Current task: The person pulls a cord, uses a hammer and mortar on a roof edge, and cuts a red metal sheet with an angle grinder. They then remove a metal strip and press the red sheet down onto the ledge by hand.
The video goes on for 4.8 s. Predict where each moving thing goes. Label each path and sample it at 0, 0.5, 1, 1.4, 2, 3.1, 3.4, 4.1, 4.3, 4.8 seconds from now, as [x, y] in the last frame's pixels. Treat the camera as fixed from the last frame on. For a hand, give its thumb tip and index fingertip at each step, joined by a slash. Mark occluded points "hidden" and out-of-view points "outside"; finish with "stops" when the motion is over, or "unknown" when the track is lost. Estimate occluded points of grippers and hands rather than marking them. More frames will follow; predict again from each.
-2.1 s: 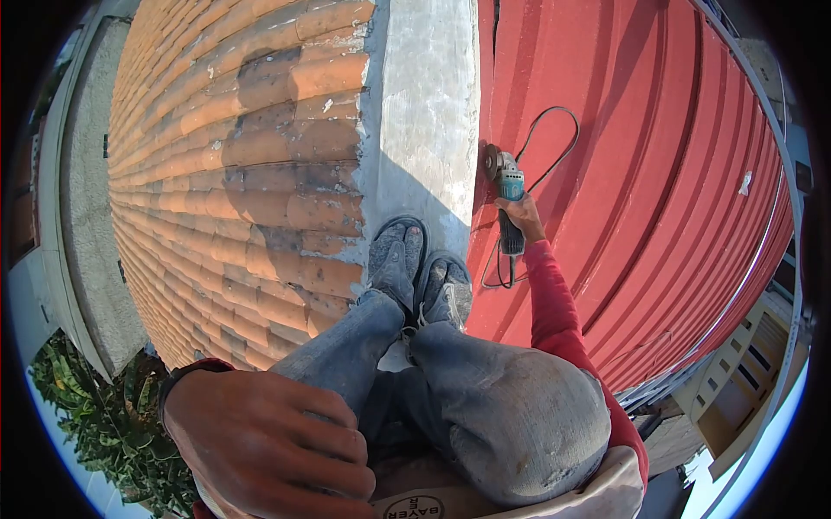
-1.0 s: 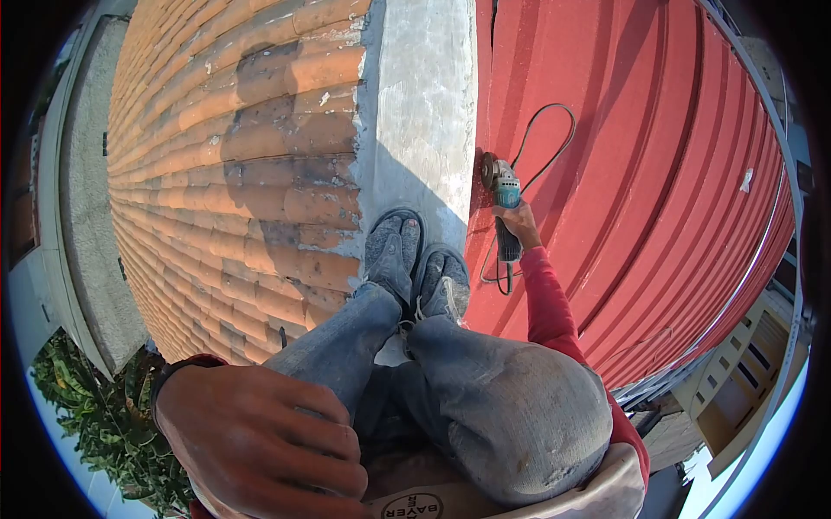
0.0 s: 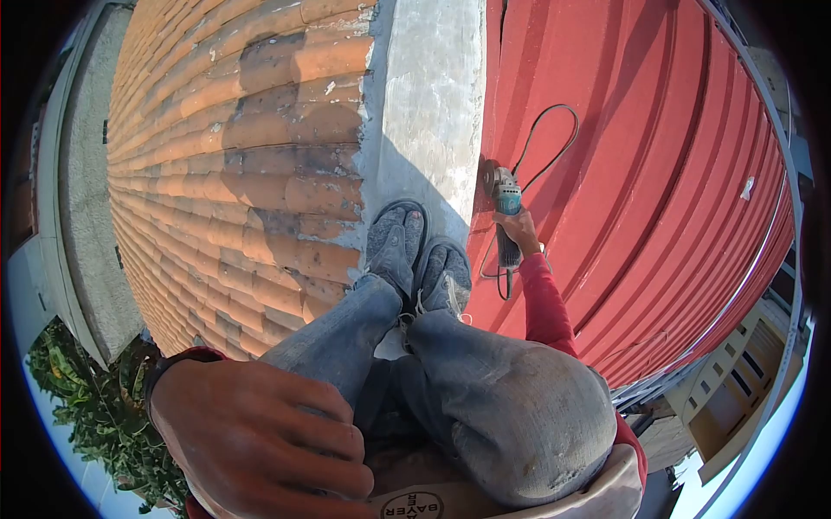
teal angle grinder with power cord: [508, 206] [506, 212] [504, 215] [505, 219] [583, 213] [506, 231] [505, 229] [501, 224] [500, 226] [498, 231]
left hand: outside/[351, 516] outside/[354, 518] outside/[353, 517] outside/[363, 518] [258, 39]/[305, 51] [283, 167]/[280, 170] [322, 241]/[314, 232] [318, 283]/[308, 270] [319, 281]/[310, 268] [325, 286]/[313, 274]
right hand: [496, 215]/[505, 211] [495, 221]/[503, 218] [494, 225]/[505, 222] [493, 229]/[504, 230] [571, 221]/[583, 213] [493, 236]/[502, 231] [491, 236]/[501, 229] [487, 230]/[496, 225] [485, 233]/[494, 227] [483, 238]/[492, 233]

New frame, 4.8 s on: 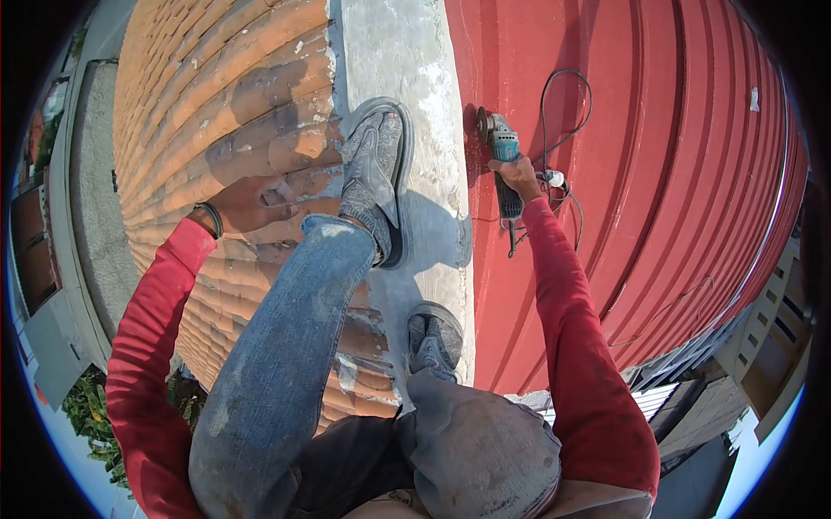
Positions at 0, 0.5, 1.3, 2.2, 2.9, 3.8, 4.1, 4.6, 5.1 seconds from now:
teal angle grinder with power cord: [505, 156] [506, 157] [504, 157] [503, 168] [503, 173] [503, 188] [500, 194] [501, 200] [501, 207]
left hand: [295, 210]/[286, 205] [296, 213]/[289, 207] [296, 219]/[291, 207] [299, 221]/[292, 209] [300, 223]/[294, 210] [296, 227]/[291, 216] [299, 228]/[293, 216] stops
right hand: [490, 164]/[500, 161] [490, 166]/[501, 163] [488, 167]/[502, 164] [492, 175]/[497, 176] [493, 183]/[500, 185] [488, 199]/[499, 197] [487, 204]/[497, 205] [488, 210]/[497, 211] [486, 218]/[498, 216]

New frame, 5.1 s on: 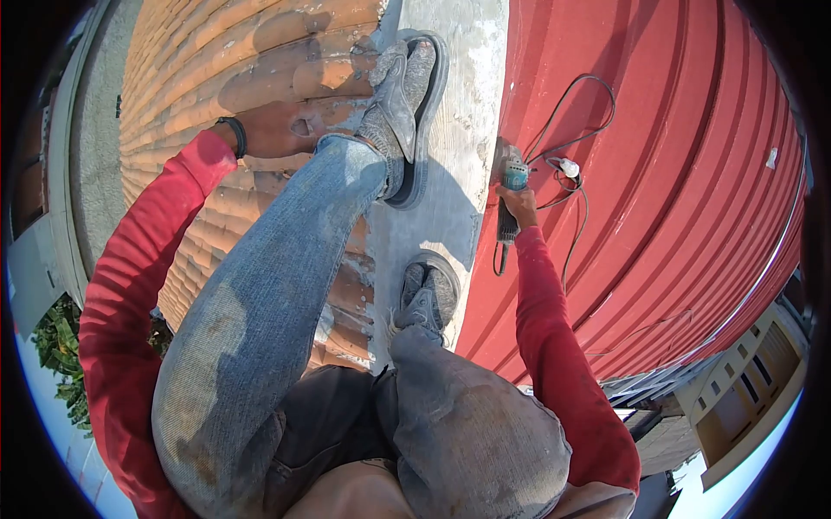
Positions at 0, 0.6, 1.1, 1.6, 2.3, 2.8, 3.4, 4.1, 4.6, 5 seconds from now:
teal angle grinder with power cord: [514, 182] [510, 189] [508, 197] [506, 203] [503, 209] [502, 217] [607, 217] [634, 202] [626, 237] [520, 237]
left hand: [318, 146]/[315, 135] [319, 144]/[313, 135] [315, 145]/[312, 135] [307, 147]/[301, 142] [313, 144]/[313, 135] [312, 146]/[311, 137] [281, 151]/[274, 117] [371, 225]/[335, 186] unknown
right hand: [498, 188]/[509, 191] [495, 196]/[507, 197] [493, 204]/[505, 205] [492, 210]/[503, 209] [488, 217]/[503, 217] [488, 226]/[500, 229] [592, 220]/[601, 217] [623, 218]/[653, 198] [617, 249]/[638, 234] [508, 242]/[519, 236]

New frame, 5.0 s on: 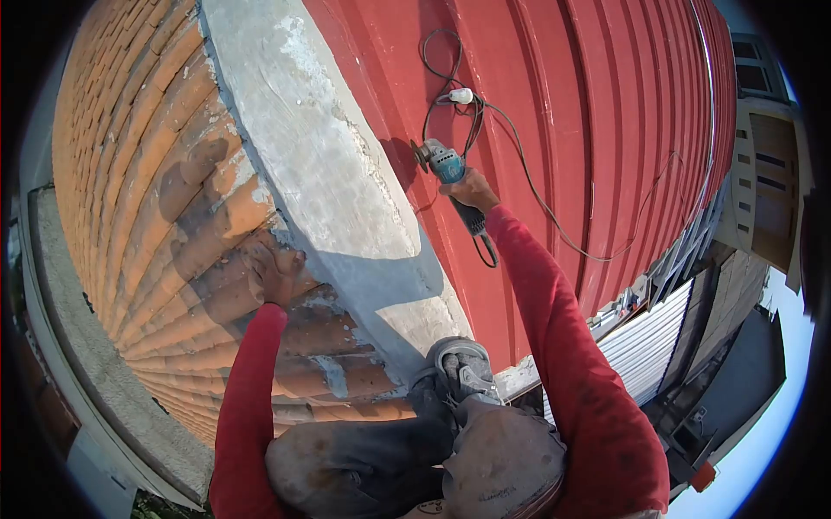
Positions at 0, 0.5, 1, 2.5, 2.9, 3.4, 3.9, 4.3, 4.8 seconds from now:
teal angle grinder with power cord: [453, 178] [436, 179] [430, 178] [433, 193] [430, 187] [433, 199] stops
right hand: [444, 189]/[454, 178] [426, 192]/[433, 189] [421, 191]/[433, 187] [423, 206]/[434, 200] [421, 198]/[432, 195] [424, 211]/[435, 207] [421, 207]/[433, 202] [417, 206]/[437, 197] [420, 213]/[440, 203]

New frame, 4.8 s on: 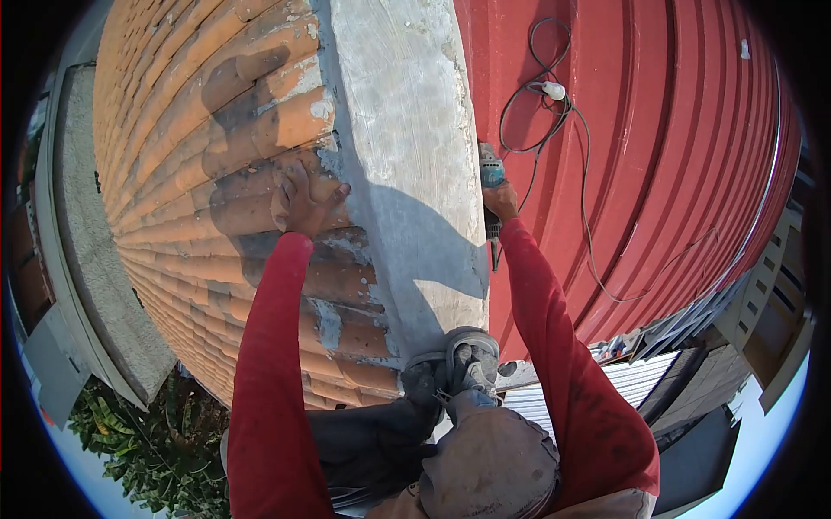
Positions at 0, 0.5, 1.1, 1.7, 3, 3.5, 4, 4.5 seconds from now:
teal angle grinder with power cord: [492, 179] [490, 185] [490, 197] [487, 224] [489, 202] [488, 203] [488, 204] [490, 231]
right hand: [477, 189]/[498, 186] [475, 196]/[497, 193] [474, 208]/[496, 206] [475, 232]/[493, 231] [473, 211]/[496, 208] [473, 214]/[495, 211] [472, 216]/[493, 214] [470, 235]/[493, 238]

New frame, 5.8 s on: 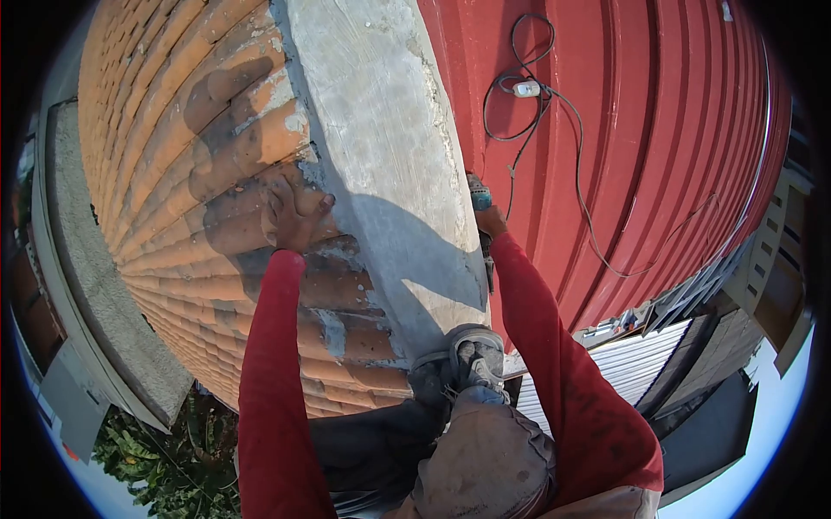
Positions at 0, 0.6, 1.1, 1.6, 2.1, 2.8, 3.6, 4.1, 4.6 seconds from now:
teal angle grinder with power cord: [482, 202] [481, 212] [520, 185] [596, 149] [743, 180] outside outside outside outside
left hand: [330, 200]/[280, 179] [328, 202]/[280, 178] [327, 199]/[279, 175] [293, 198]/[275, 173] [289, 30]/[281, 20] unknown
right hand: [466, 215]/[484, 212] [471, 223]/[490, 218] [515, 183]/[510, 188] [598, 146]/[576, 150] [748, 172]/[727, 178] outside unknown

